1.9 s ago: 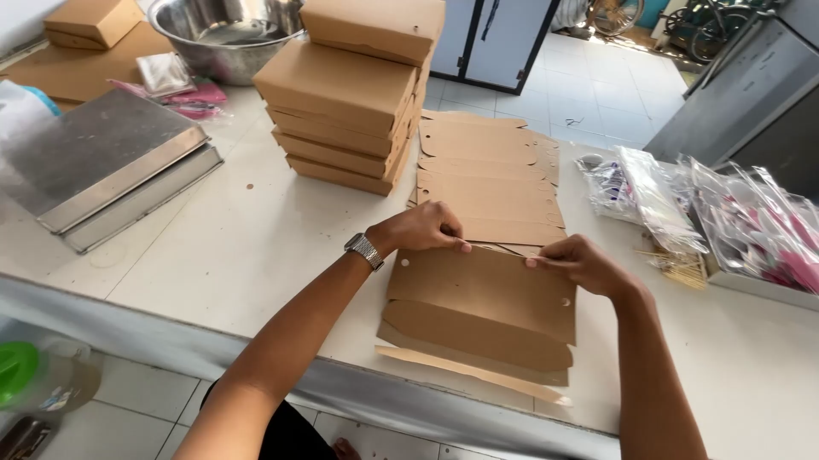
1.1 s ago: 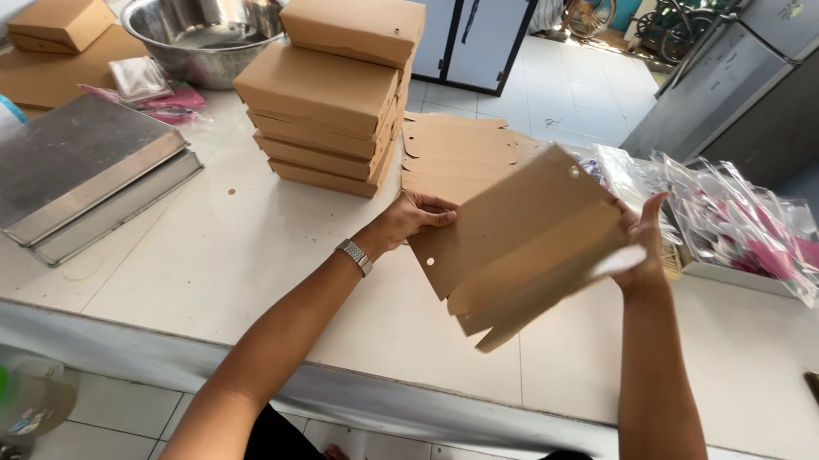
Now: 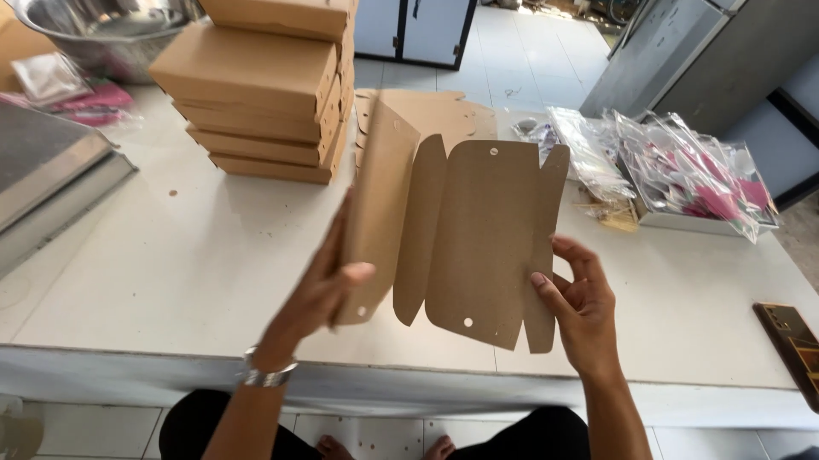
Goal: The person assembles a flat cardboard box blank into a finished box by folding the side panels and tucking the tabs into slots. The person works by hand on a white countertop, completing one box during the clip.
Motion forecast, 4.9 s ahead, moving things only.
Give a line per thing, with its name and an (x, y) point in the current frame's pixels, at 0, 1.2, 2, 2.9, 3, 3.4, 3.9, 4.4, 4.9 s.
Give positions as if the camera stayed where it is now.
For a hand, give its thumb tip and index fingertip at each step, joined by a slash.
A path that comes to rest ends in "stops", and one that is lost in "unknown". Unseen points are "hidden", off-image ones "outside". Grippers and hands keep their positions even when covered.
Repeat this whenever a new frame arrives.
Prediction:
brown cardboard box blank: (429, 236) (437, 292) (438, 283) (439, 282) (441, 281) (437, 282) (427, 276) (418, 276) (430, 289)
left hand: (374, 265)/(355, 186) (556, 344)/(546, 300) (543, 335)/(549, 296) (546, 335)/(549, 292) (549, 334)/(546, 293) (535, 267)/(543, 259) (531, 256)/(539, 244) (533, 259)/(539, 245) (545, 247)/(546, 249)
right hand: (538, 280)/(554, 240) (573, 284)/(579, 276) (547, 249)/(546, 234) (538, 259)/(542, 260) (542, 269)/(539, 268) (550, 285)/(539, 263) (557, 259)/(559, 247) (532, 259)/(539, 253) (548, 253)/(546, 257)

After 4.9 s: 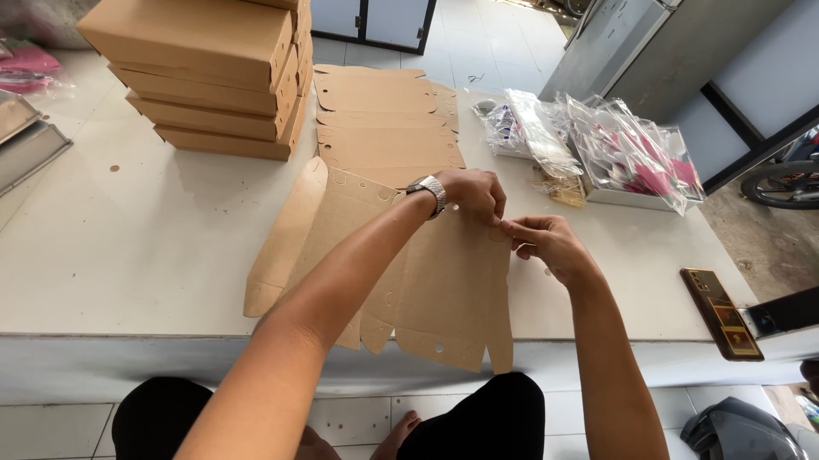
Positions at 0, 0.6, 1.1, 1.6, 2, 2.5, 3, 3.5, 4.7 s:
brown cardboard box blank: (393, 266) (384, 270) (376, 278) (372, 283) (371, 285) (368, 282) (370, 284) (371, 281) (372, 288)
left hand: (501, 222)/(502, 224) (430, 225)/(434, 201) (418, 234)/(426, 209) (407, 221)/(422, 208) (416, 219)/(426, 210) (411, 215)/(416, 214) (413, 215)/(415, 223) (413, 245)/(411, 243) (433, 255)/(434, 243)
right hand: (503, 227)/(502, 231) (496, 223)/(494, 223) (452, 221)/(443, 197) (448, 226)/(443, 215) (446, 224)/(447, 217) (446, 232)/(438, 205) (453, 232)/(445, 213) (450, 240)/(453, 238) (454, 259)/(455, 236)

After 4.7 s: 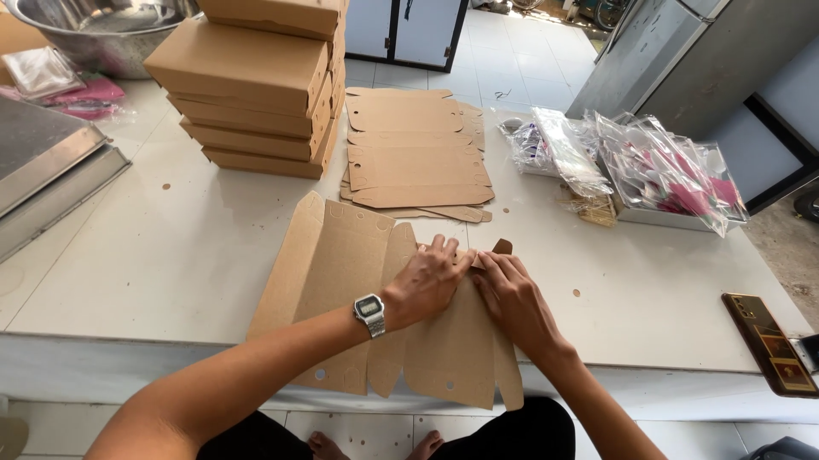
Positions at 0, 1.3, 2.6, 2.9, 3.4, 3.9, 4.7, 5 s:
brown cardboard box blank: (394, 304) (391, 305) (382, 321) (405, 279) (404, 278) (409, 288) (416, 297) (426, 298)
left hand: (455, 273)/(457, 261) (447, 248)/(445, 254) (423, 266)/(425, 253) (416, 211)/(425, 192) (438, 370)/(436, 338) (407, 329)/(394, 311) (409, 232)/(414, 212) (435, 234)/(448, 202)
right hand: (476, 277)/(477, 255) (471, 263)/(474, 263) (468, 273)/(471, 269) (464, 235)/(464, 214) (466, 361)/(463, 344) (479, 377)/(471, 351) (466, 378)/(481, 364) (454, 238)/(457, 213)

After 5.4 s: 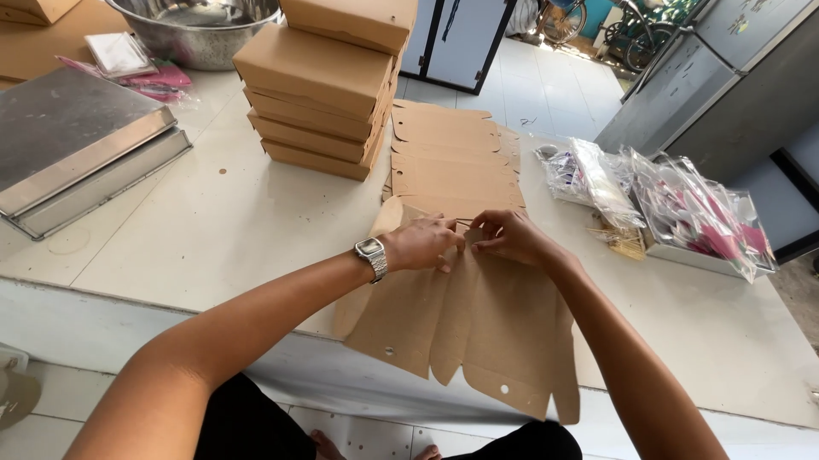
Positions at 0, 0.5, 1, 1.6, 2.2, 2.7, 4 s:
left hand: (445, 273)/(458, 252) (446, 271)/(445, 247) (444, 273)/(447, 247) (442, 263)/(451, 265) (463, 266)/(463, 263) (480, 272)/(469, 274) (405, 252)/(399, 218)
right hand: (478, 249)/(472, 229) (479, 247)/(471, 240) (476, 255)/(471, 241) (468, 294)/(466, 264) (574, 227)/(558, 231) (590, 238)/(573, 242) (579, 248)/(562, 249)

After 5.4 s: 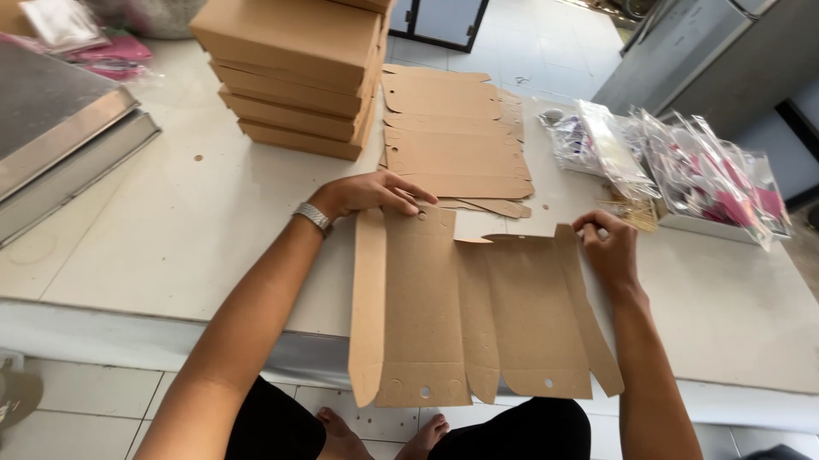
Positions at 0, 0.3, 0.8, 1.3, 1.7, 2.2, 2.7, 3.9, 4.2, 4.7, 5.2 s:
brown cardboard box blank: (476, 317) (476, 313) (478, 317) (479, 317) (489, 319) (486, 309) (481, 299) stops
left hand: (416, 207)/(432, 195) (422, 217)/(431, 203) (419, 200)/(432, 192) (416, 221)/(431, 205) (417, 241)/(444, 207) (414, 230)/(417, 215) (393, 223)/(402, 189) (407, 218)/(419, 210) (415, 211)/(421, 216) (427, 216)/(429, 215) (430, 235)/(432, 235)
right hand: (589, 228)/(573, 229) (602, 229)/(580, 228) (429, 218)/(427, 206) (502, 189)/(499, 184) (452, 241)/(451, 221) (453, 232)/(450, 221) (450, 225)/(448, 208) (452, 228)/(437, 201) (453, 235)/(446, 216) (464, 225)/(464, 226) (453, 243)/(459, 238)

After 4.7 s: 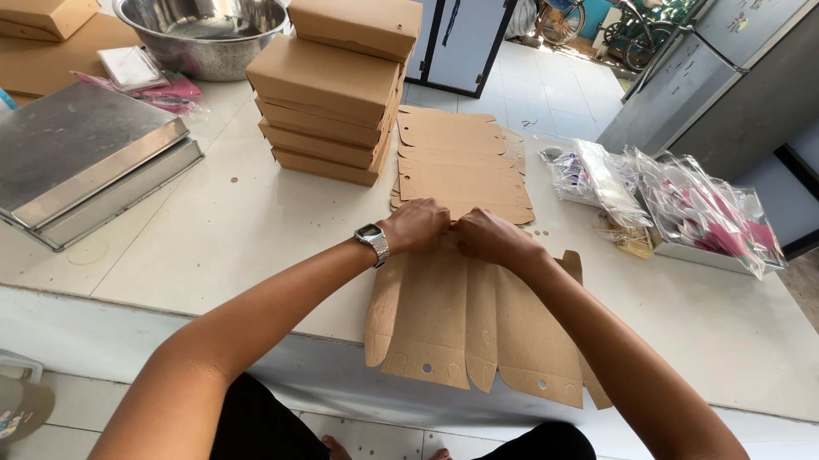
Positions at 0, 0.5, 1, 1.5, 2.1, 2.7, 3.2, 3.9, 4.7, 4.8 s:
brown cardboard box blank: (481, 313) (479, 316) (481, 320) (487, 326) (488, 336) (485, 335) (480, 336) (487, 319) stops
left hand: (434, 235)/(435, 234) (436, 254)/(438, 254) (432, 269)/(430, 261) (442, 266)/(439, 250) (453, 260)/(445, 251) (451, 258)/(444, 255) (437, 251)/(438, 249) (423, 242)/(429, 218) (389, 246)/(401, 229) (389, 246)/(401, 231)
right hand: (467, 244)/(467, 246) (457, 261)/(463, 257) (451, 272)/(452, 265) (458, 261)/(459, 252) (455, 260)/(458, 260) (460, 264)/(466, 266) (462, 264)/(467, 266) (465, 253)/(468, 240) (430, 250)/(430, 242) (422, 254)/(428, 243)

